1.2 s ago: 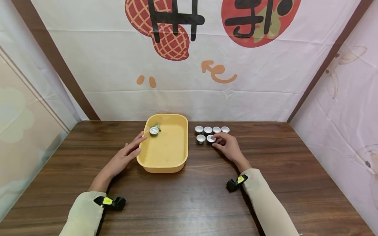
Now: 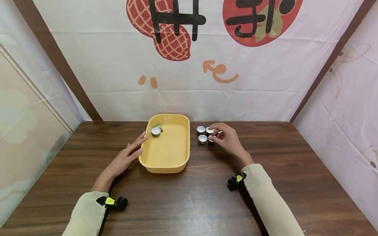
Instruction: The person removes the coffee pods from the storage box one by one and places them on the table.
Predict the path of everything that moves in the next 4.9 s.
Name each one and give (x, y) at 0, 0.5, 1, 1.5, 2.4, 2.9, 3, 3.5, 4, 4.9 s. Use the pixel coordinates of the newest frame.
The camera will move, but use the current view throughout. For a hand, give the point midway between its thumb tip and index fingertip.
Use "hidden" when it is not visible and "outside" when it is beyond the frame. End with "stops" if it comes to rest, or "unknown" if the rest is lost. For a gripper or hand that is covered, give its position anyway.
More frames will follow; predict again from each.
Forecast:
small coffee pod with white foil lid: (159, 127) (159, 127) (159, 127) (159, 127) (160, 129) (167, 132) (166, 132) (169, 135) stops
right hand: (201, 133) (177, 129) (159, 130) (156, 132) (155, 134) (161, 134) (162, 135) (162, 136) (159, 139) (160, 139)

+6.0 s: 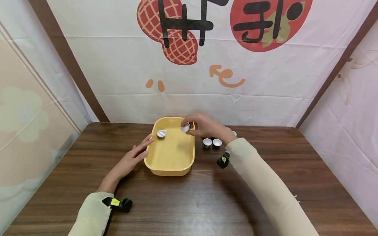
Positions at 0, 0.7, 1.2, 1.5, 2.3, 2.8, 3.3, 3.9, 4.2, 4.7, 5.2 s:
small coffee pod with white foil lid: (186, 128) (206, 128) (219, 129) (226, 133) (229, 141) (229, 143) stops
right hand: (176, 130) (197, 129) (209, 130) (216, 133) (219, 141) (218, 144) (218, 144) (219, 144) (220, 143) (223, 142) (217, 136)

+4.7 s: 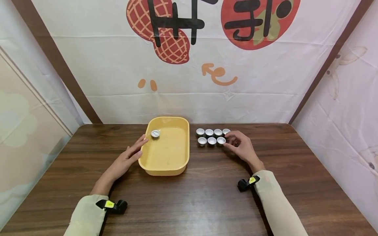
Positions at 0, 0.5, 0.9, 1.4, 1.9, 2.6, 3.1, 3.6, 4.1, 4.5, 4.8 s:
right hand: (217, 140) (211, 134) (198, 131) (180, 132) (164, 136) (153, 139) (150, 139) stops

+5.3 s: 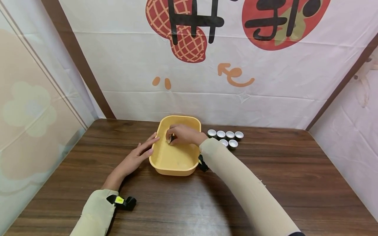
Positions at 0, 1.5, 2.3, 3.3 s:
small coffee pod with white foil lid: (170, 139) (189, 134) (215, 131) (245, 138)
right hand: (162, 143) (180, 135) (205, 133) (235, 139)

